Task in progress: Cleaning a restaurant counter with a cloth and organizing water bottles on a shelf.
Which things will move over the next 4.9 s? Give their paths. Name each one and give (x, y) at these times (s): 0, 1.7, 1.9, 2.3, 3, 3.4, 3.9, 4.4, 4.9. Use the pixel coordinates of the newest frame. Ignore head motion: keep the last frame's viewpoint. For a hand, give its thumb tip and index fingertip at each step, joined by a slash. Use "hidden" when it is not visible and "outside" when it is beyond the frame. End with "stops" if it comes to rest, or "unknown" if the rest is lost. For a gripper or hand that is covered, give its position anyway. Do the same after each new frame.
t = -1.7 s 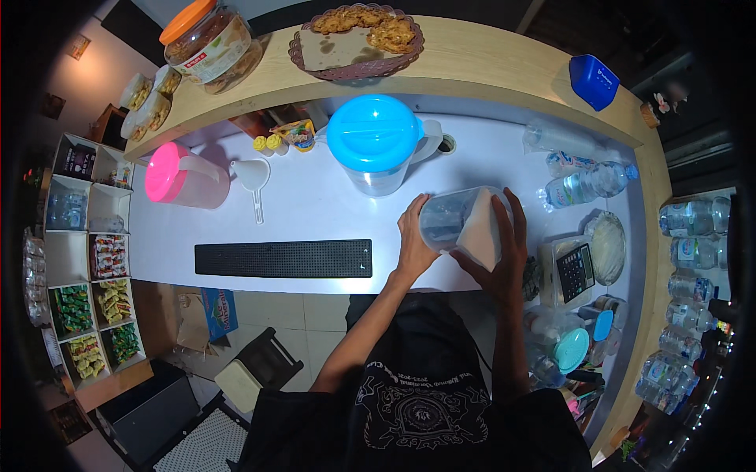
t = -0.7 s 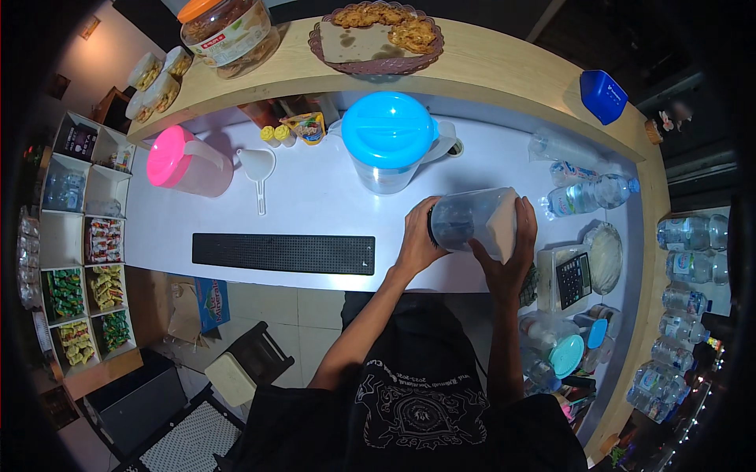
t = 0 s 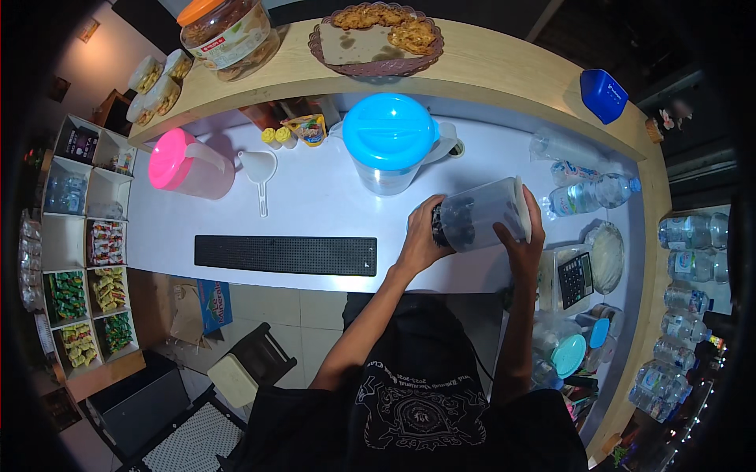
clear container with blue lid and white pad: (478, 217) (455, 221) (455, 220) (453, 220) (486, 178) (470, 149) stops
left hand: (459, 248)/(442, 194) (455, 254)/(429, 198) (450, 251)/(430, 201) (440, 256)/(433, 204) (474, 217)/(460, 172) (470, 191)/(451, 153) (471, 183)/(447, 148) (445, 239)/(439, 226) (439, 269)/(441, 267)
right hand: (491, 224)/(523, 187) (440, 243)/(470, 193) (437, 247)/(469, 195) (434, 268)/(493, 219) (461, 215)/(493, 184) (456, 184)/(481, 155) (451, 180)/(475, 147) (444, 235)/(455, 215) (433, 272)/(443, 256)

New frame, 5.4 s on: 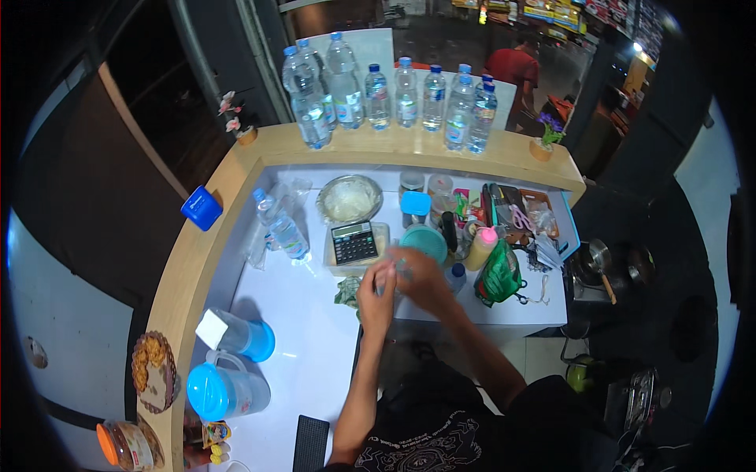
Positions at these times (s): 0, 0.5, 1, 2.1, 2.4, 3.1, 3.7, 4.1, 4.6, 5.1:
small water bottle with light blue cap: (459, 114) (459, 114) (452, 110) (385, 124) (287, 207) (299, 311) (301, 314) (301, 315) (295, 311) (295, 311)
small water bottle with dark blue cap: (482, 120) (482, 120) (477, 117) (420, 115) (322, 181) (309, 286) (315, 291) (314, 292) (303, 288) (303, 288)
left hand: (389, 268)/(388, 261) (460, 143)/(444, 129) (463, 124)/(440, 113) (406, 142)/(381, 132) (320, 212)/(295, 212) (313, 308)/(290, 308) (314, 311)/(294, 310) (316, 312)/(293, 313) (343, 310)/(336, 307) (444, 138)/(435, 130)
right hand: (393, 272)/(392, 252) (484, 141)/(498, 128) (467, 130)/(484, 116) (410, 139)/(424, 118) (321, 209)/(329, 176) (313, 302)/(313, 278) (315, 307)/(315, 282) (315, 308)/(315, 282) (342, 282)/(343, 257) (482, 132)/(498, 122)

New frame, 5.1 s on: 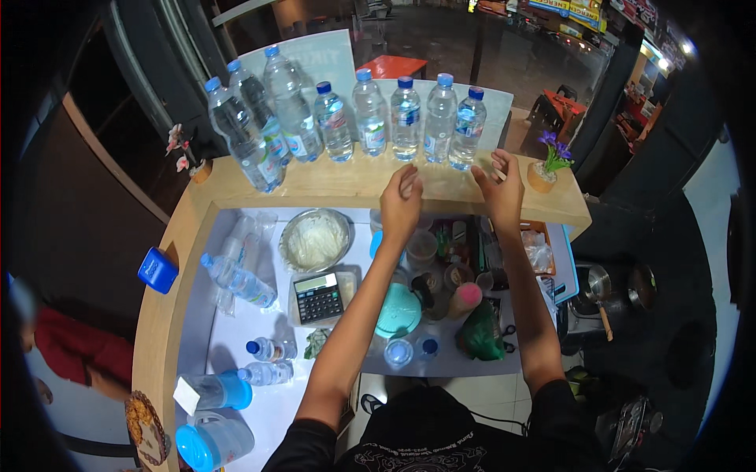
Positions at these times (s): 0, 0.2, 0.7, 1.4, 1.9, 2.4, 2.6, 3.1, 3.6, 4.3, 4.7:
small water bottle with light blue cap: (439, 119) (439, 119) (440, 115) (446, 128) (297, 228) (249, 409) (273, 415) (283, 407) stops
small water bottle with dark blue cap: (467, 129) (467, 129) (469, 127) (478, 137) (342, 197) (264, 378) (287, 376) (292, 381) stops
left hand: (420, 178)/(411, 164) (444, 153)/(423, 136) (450, 137)/(417, 115) (457, 153)/(424, 130) (344, 245)/(301, 227) (290, 395)/(264, 394) (305, 403)/(281, 403) (312, 396)/(291, 397) (307, 406)/(283, 406) (357, 239)/(353, 225) (378, 131)/(348, 120)
right hand: (471, 168)/(493, 151) (464, 158)/(488, 140) (456, 147)/(471, 131) (461, 158)/(476, 142) (349, 229)/(353, 196) (287, 378)/(280, 347) (303, 382)/(299, 355) (310, 385)/(307, 360) (315, 393)/(314, 366) (425, 201)/(441, 178) (400, 144)/(426, 120)

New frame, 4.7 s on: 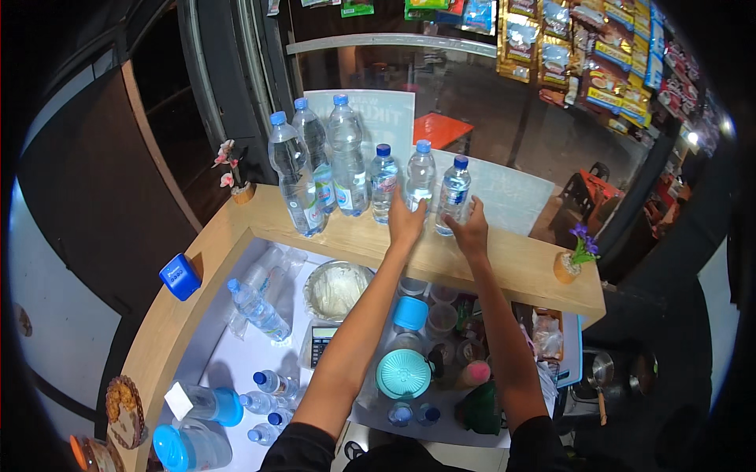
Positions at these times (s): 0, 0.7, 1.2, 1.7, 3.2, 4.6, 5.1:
small water bottle with light blue cap: (421, 177) (428, 178) (392, 219) (211, 396) (251, 471) outside outside
small water bottle with dark blue cap: (454, 196) (456, 195) (431, 208) (232, 343) (253, 450) (245, 458) (245, 458)
left hand: (424, 200)/(397, 183) (438, 191)/(417, 181) (408, 236)/(382, 213) (253, 409)/(221, 387) (266, 466)/(247, 463) (339, 221)/(335, 212) (368, 158)/(330, 143)
right hand: (441, 216)/(469, 196) (440, 209)/(458, 196) (417, 231)/(426, 207) (256, 382)/(241, 338) (263, 459)/(253, 436) (395, 211)/(416, 187) (374, 192)/(399, 170)

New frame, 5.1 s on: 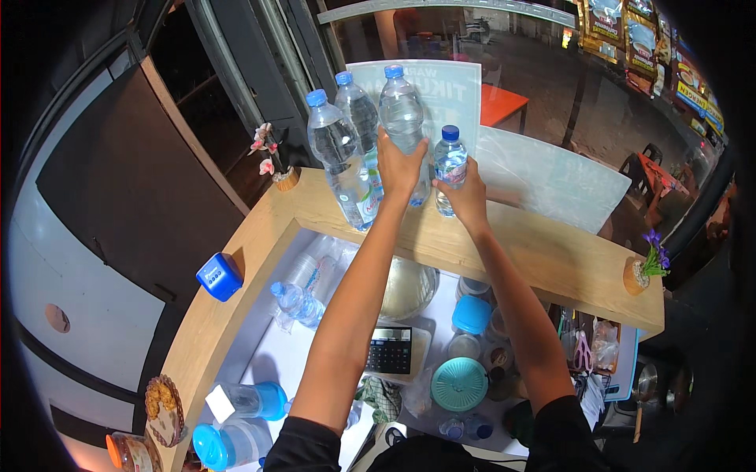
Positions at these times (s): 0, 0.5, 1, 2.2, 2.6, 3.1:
large water bottle with light blue cap: (404, 132) (405, 137) (390, 174) (247, 375) (268, 380) (271, 386)
small water bottle with dark blue cap: (449, 170) (450, 177) (449, 202) (280, 344) (295, 349) (300, 360)
left hand: (424, 141)/(377, 123) (428, 145)/(393, 134) (417, 199)/(378, 187) (261, 377)/(235, 377) (283, 382)/(256, 380) (286, 385)/(260, 385)
right hand: (432, 181)/(460, 154) (436, 187)/(457, 169) (432, 224)/(450, 197) (279, 359)/(277, 329) (299, 364)/(291, 336) (305, 373)/(296, 345)

